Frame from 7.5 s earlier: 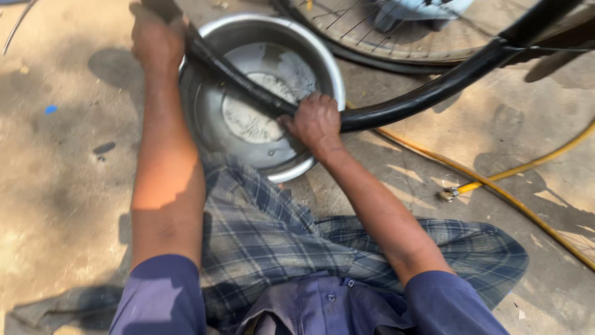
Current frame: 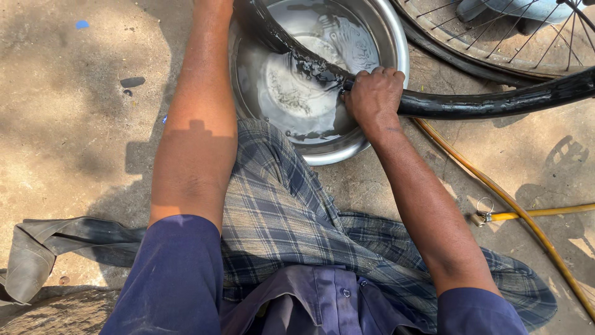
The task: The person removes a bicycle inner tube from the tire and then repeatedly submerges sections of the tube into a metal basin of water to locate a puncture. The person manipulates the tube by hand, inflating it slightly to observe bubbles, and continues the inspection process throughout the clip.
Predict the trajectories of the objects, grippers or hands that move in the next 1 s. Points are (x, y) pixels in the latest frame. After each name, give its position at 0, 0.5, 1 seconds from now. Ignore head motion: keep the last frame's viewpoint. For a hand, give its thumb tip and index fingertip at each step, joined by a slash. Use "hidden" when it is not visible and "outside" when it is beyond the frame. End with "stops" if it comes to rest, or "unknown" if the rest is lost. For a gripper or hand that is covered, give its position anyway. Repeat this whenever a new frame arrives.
black inflated bicycle inner tube: (414, 104) (340, 86) (337, 77)
right hand: (344, 96)/(366, 85) (341, 102)/(364, 91) (342, 93)/(368, 72)

